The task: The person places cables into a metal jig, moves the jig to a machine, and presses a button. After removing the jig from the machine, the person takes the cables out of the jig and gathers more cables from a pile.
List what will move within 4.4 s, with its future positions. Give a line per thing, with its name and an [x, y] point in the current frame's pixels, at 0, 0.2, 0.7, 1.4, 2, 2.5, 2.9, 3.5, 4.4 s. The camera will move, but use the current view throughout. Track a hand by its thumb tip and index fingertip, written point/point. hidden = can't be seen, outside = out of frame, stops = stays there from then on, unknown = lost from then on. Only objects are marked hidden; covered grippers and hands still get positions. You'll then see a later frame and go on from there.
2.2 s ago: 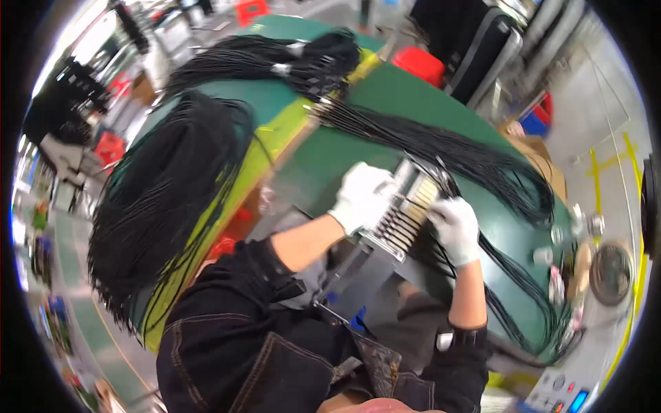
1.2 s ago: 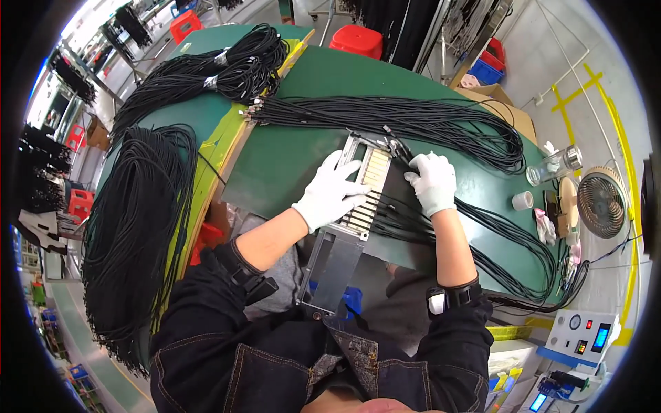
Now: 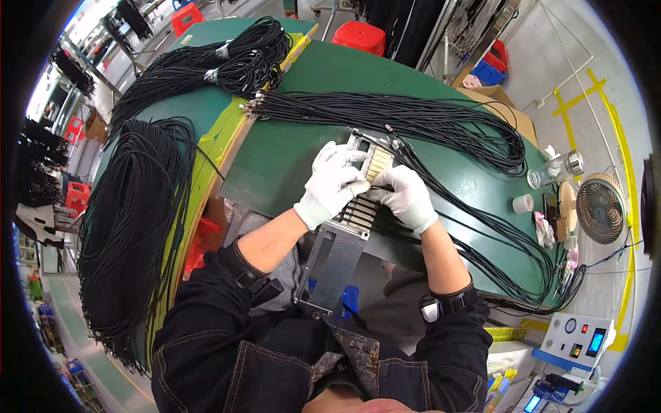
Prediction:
bunch of black cables: [491, 243] [488, 242] [482, 242] [492, 248] [497, 248] [504, 250] [495, 246] [504, 254] [492, 248]
left hand: [364, 188]/[360, 183] [363, 186]/[360, 180] [354, 170]/[350, 165] [340, 164]/[343, 159] [367, 195]/[372, 183] [349, 159]/[344, 154] [362, 180]/[359, 173] [344, 161]/[338, 161] [350, 165]/[353, 157]
right hand: [370, 192]/[372, 186] [375, 191]/[375, 184] [394, 184]/[398, 177] [394, 184]/[394, 180] [396, 169]/[399, 164] [404, 175]/[408, 172] [362, 190]/[364, 177] [391, 179]/[393, 174] [388, 183]/[392, 179]

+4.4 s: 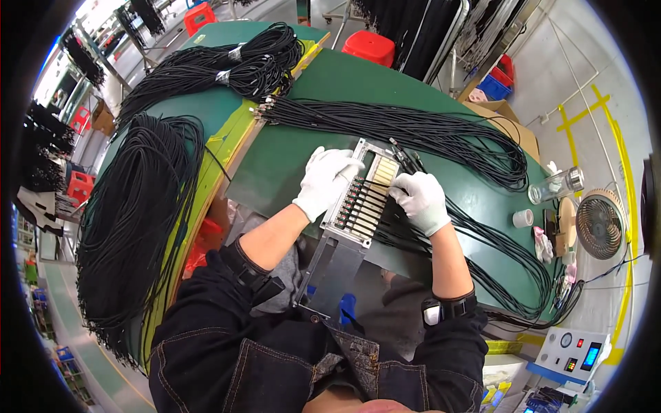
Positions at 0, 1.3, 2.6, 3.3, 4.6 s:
bunch of black cables: [491, 258] [489, 261] [491, 257] [500, 265] [475, 242]
left hand: [355, 172]/[358, 164] [375, 186]/[371, 181] [356, 168]/[358, 159] [382, 203]/[386, 197] [383, 179]/[377, 175]
right hand: [391, 191]/[395, 187] [378, 193]/[384, 183] [396, 183]/[399, 181] [418, 185]/[423, 180] [408, 190]/[412, 183]

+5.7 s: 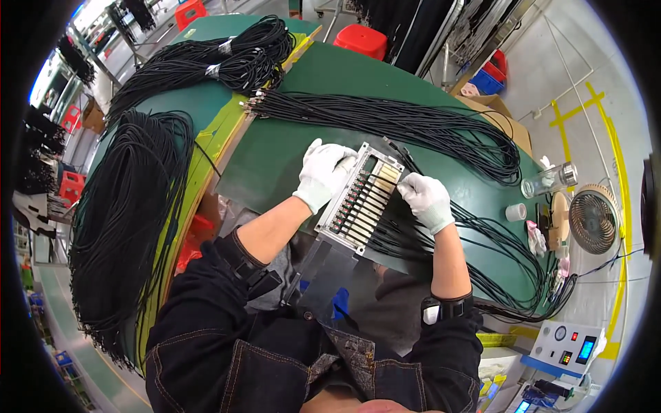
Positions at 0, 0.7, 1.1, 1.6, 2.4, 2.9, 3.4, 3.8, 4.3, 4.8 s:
left hand: [351, 161]/[352, 157] [375, 194]/[380, 181] [373, 184]/[375, 171] [374, 177]/[372, 173] [362, 161]/[357, 159] [355, 158]/[351, 154] [366, 171]/[368, 163] [376, 190]/[381, 175] [375, 189]/[382, 172] [382, 171]/[376, 160]
right hand: [398, 186]/[402, 188] [415, 177]/[421, 176] [419, 173]/[424, 171] [381, 188]/[388, 182] [394, 183]/[399, 177] [399, 181]/[402, 180] [390, 180]/[395, 180] [415, 179]/[421, 175] [413, 174]/[415, 169] [392, 180]/[392, 167]

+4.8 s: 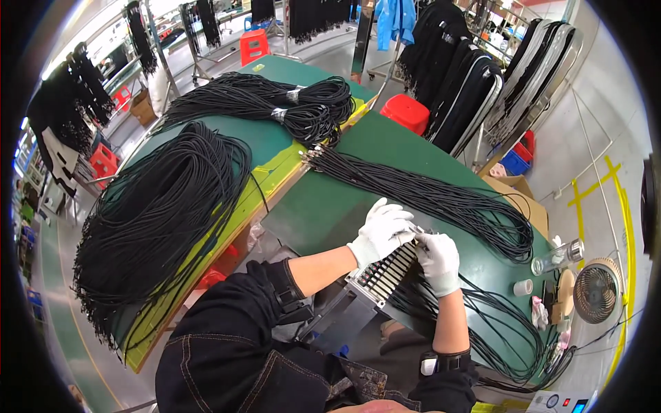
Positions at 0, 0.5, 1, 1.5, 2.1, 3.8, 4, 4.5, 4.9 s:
left hand: [410, 239]/[407, 228] [398, 219]/[396, 214] [390, 220]/[389, 216] [402, 251]/[410, 238] [405, 235]/[402, 229] [391, 220]/[393, 215] stops
right hand: [418, 247]/[420, 236] [429, 245]/[431, 241] [429, 249]/[432, 246] [433, 244]/[437, 242] [411, 242]/[417, 242] [430, 247]/[431, 247] stops

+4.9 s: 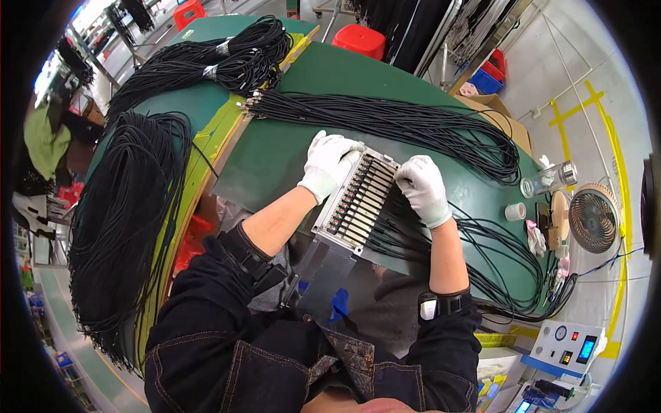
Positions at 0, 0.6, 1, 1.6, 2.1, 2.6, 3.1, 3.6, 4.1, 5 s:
metal cable jig with hinged lid: hidden hidden hidden hidden hidden hidden hidden hidden [487, 380] [484, 403]
bunch of black cables: [480, 254] [465, 269] [465, 265] [477, 256] [476, 256] [476, 278] stops
left hand: [356, 155]/[359, 150] [366, 157]/[364, 152] [361, 161]/[357, 157] [349, 150]/[350, 147] [350, 151]/[349, 148] [354, 152]/[354, 147] [334, 168]/[341, 161] [324, 172]/[332, 165] [323, 175]/[330, 167] [334, 174]/[337, 163]
right hand: [400, 181]/[399, 177] [396, 173]/[399, 169] [395, 177]/[396, 173] [399, 173]/[401, 170] [396, 173]/[398, 170] [399, 180]/[391, 169] [342, 271]/[320, 261] [354, 226]/[358, 203] [474, 278]/[481, 264] outside

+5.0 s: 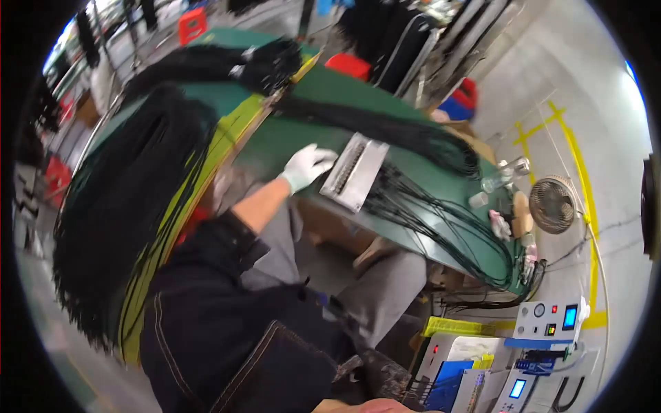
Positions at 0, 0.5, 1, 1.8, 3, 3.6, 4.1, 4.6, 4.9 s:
metal cable jig with hinged lid: [354, 172] [354, 172] [355, 167] [524, 252] [455, 398] [457, 395] [458, 395] [465, 394] [465, 394]
metal cable jig with hinged lid: [477, 392] [435, 255] [355, 202] [378, 201] [367, 176] [361, 171] stops
bunch of black cables: [439, 222] [439, 222] [439, 222] [487, 286] [418, 372] [412, 372] [412, 371] [420, 369] [414, 361]
bunch of black cables: [418, 392] [407, 299] [375, 265] [378, 266] [364, 250] [356, 250] stops
left hand: [330, 167]/[332, 160] [373, 261]/[389, 244] [337, 221]/[347, 206] [333, 208]/[352, 190] [329, 158]/[339, 154] [323, 153]/[333, 150] stops
right hand: [471, 412]/outside [490, 249]/[479, 248] [364, 151]/[373, 149] [555, 277]/[555, 267] outside outside outside [475, 392]/[479, 395] [442, 346]/[447, 347]

